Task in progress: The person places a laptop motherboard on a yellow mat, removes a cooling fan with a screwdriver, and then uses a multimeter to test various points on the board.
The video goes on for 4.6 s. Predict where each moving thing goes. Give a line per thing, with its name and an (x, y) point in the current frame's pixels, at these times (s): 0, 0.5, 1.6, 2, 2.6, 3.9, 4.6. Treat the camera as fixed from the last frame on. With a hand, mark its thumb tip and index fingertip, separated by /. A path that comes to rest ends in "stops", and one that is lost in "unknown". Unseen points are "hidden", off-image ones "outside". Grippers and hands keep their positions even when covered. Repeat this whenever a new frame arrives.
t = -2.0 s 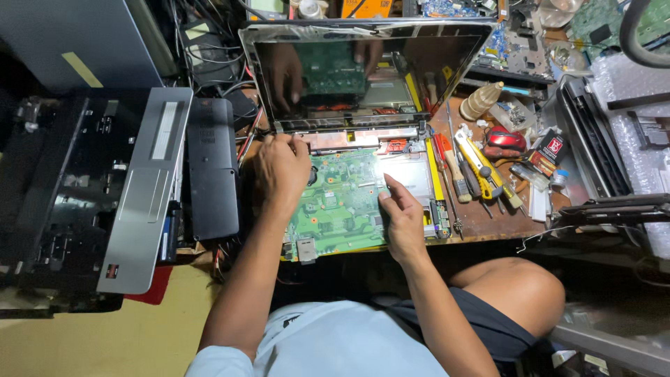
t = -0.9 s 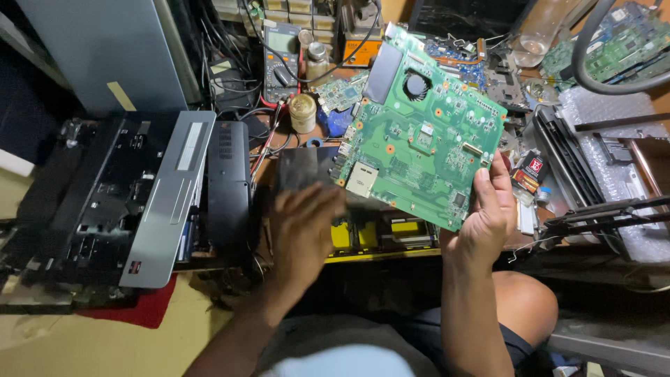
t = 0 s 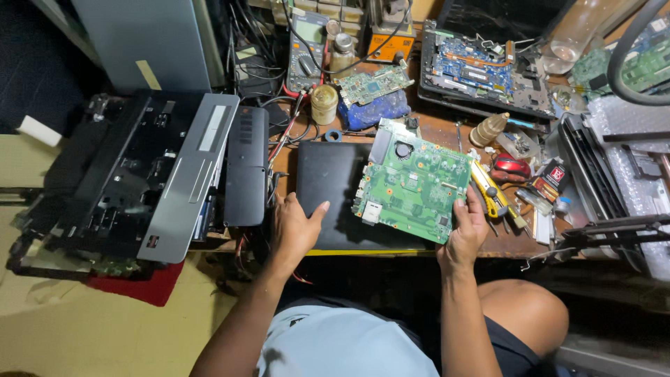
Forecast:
green laptop motherboard: (414, 183) (419, 179) (265, 158) (267, 176) (267, 177) (380, 184) (380, 192)
black Acer laptop: (340, 197) (344, 190) (100, 182) (131, 173) (133, 179) (156, 168) (156, 168)
black cooling fan with copper heat pipe: (403, 150) (409, 145) (216, 131) (224, 153) (225, 154) (358, 201) (362, 207)
left hand: (328, 204)/(292, 193) (333, 194)/(293, 187) (87, 241)/(102, 264) (118, 213)/(109, 226) (129, 233)/(120, 243) (341, 191)/(343, 156) (342, 192)/(349, 176)
right hand: (459, 200)/(469, 186) (464, 199)/(472, 183) (316, 158)/(313, 138) (315, 173)/(312, 153) (317, 174)/(314, 152) (429, 194)/(426, 183) (427, 191)/(421, 183)

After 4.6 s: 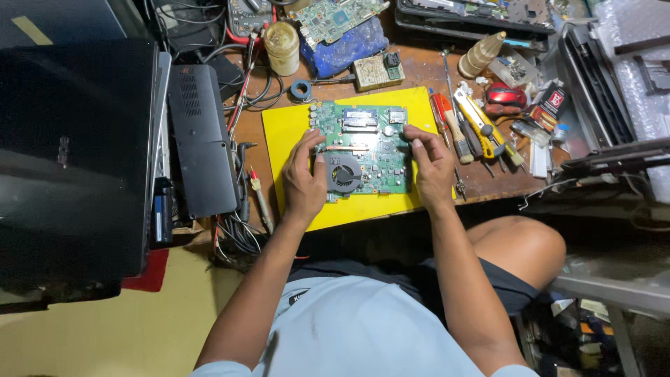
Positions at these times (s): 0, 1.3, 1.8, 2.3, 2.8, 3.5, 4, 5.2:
red-handled screwdriver: (440, 126) (440, 126) (438, 131) (462, 122) (440, 162) (410, 132) (394, 137) (396, 123)
left hand: (318, 158)/(324, 137) (360, 188)/(348, 157) (360, 186)/(347, 155) (361, 185)/(351, 156) (359, 189)/(362, 170) (360, 188)/(356, 169) (369, 150)/(373, 163) (367, 142)/(373, 146)
right hand: (414, 141)/(407, 133) (443, 145)/(438, 136) (445, 154)/(452, 148) (460, 148)/(454, 140) (400, 163)/(404, 161) (381, 136)/(382, 135) (365, 139)/(369, 114) (405, 95)/(386, 118)

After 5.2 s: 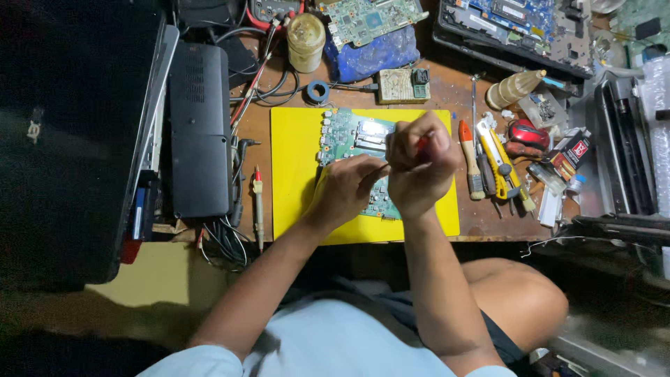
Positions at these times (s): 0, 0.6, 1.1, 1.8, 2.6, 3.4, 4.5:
red-handled screwdriver: (417, 150) (406, 155) (425, 156) (415, 153) (435, 145) (401, 141) (388, 142)
left hand: (384, 167)/(390, 172) (384, 169)/(384, 171) (354, 148)/(370, 148) (358, 149)/(371, 152) (341, 152)/(361, 143) (374, 151)/(376, 153) (376, 153)/(375, 161)
right hand: (442, 135)/(414, 153) (387, 163)/(386, 163) (394, 157)/(388, 148) (391, 161)/(382, 156) (405, 152)/(402, 147) (373, 142)/(382, 110) (401, 153)/(370, 134)

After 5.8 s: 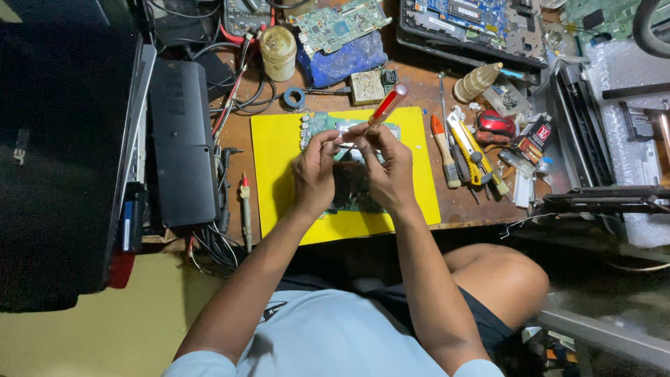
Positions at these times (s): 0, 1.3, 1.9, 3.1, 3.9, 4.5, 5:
red-handled screwdriver: (375, 120) (442, 124) (415, 132) (406, 133) (412, 125) (388, 126) (405, 125)
left hand: (328, 143)/(339, 135) (348, 158)/(351, 157) (362, 160)/(354, 159) (353, 159)/(357, 151) (376, 148)/(381, 150) (380, 146)/(378, 155) (337, 157)/(344, 154)
right hand: (355, 139)/(348, 133) (409, 134)/(412, 129) (382, 143)/(386, 135) (383, 143)/(383, 139) (430, 107)/(418, 131) (378, 138)/(376, 140) (376, 144)/(375, 135)

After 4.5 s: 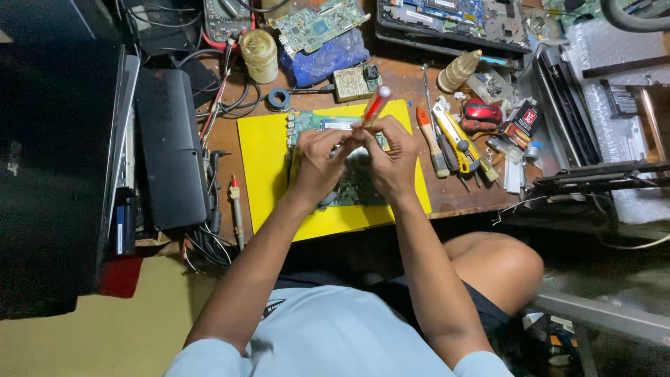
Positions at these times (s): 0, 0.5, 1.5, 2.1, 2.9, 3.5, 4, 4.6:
red-handled screwdriver: (366, 117) (379, 113) (369, 114) (423, 97) (393, 125) stops
black cooling fan with copper heat pipe: (332, 194) (332, 194) (332, 194) (332, 194) (332, 194) (320, 186) (315, 184) (315, 182)
left hand: (360, 138)/(359, 147) (323, 152)/(329, 148) (326, 155)/(330, 152) (334, 169)/(331, 154) (328, 205)/(331, 161) (327, 211)/(321, 154) (321, 211)/(303, 157) (323, 205)/(304, 156)
right hand: (358, 129)/(357, 132) (357, 136)/(356, 127) (351, 137)/(351, 129) (413, 126)/(405, 115) (393, 164)/(396, 153) (347, 196)/(342, 190) (346, 193)/(346, 197) (350, 187)/(348, 191)

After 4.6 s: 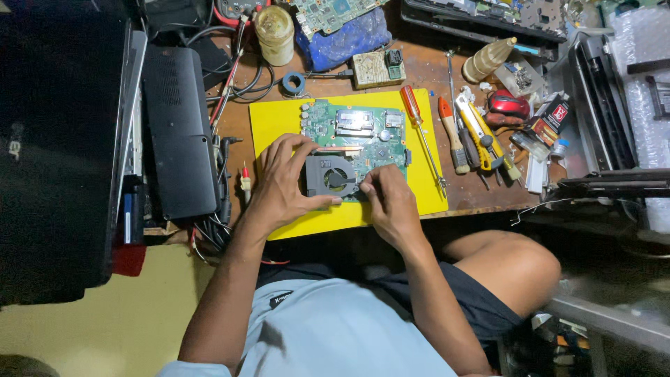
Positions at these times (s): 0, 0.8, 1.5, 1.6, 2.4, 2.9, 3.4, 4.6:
black cooling fan with copper heat pipe: (331, 176) (265, 141) (259, 140) stops
left hand: (338, 201)/(320, 148) (291, 152)/(232, 132) (322, 151)/(306, 145) (313, 141)/(304, 139) (312, 136)/(318, 137) (310, 141)/(319, 146) (316, 142)/(314, 152) (325, 132)/(310, 164)
right hand: (367, 183)/(364, 186) (395, 167)/(386, 170) (396, 152)/(406, 137) (404, 150)/(414, 132) (413, 152)/(425, 134) (412, 154)/(423, 135) (414, 153)/(424, 137) (415, 159)/(423, 140)

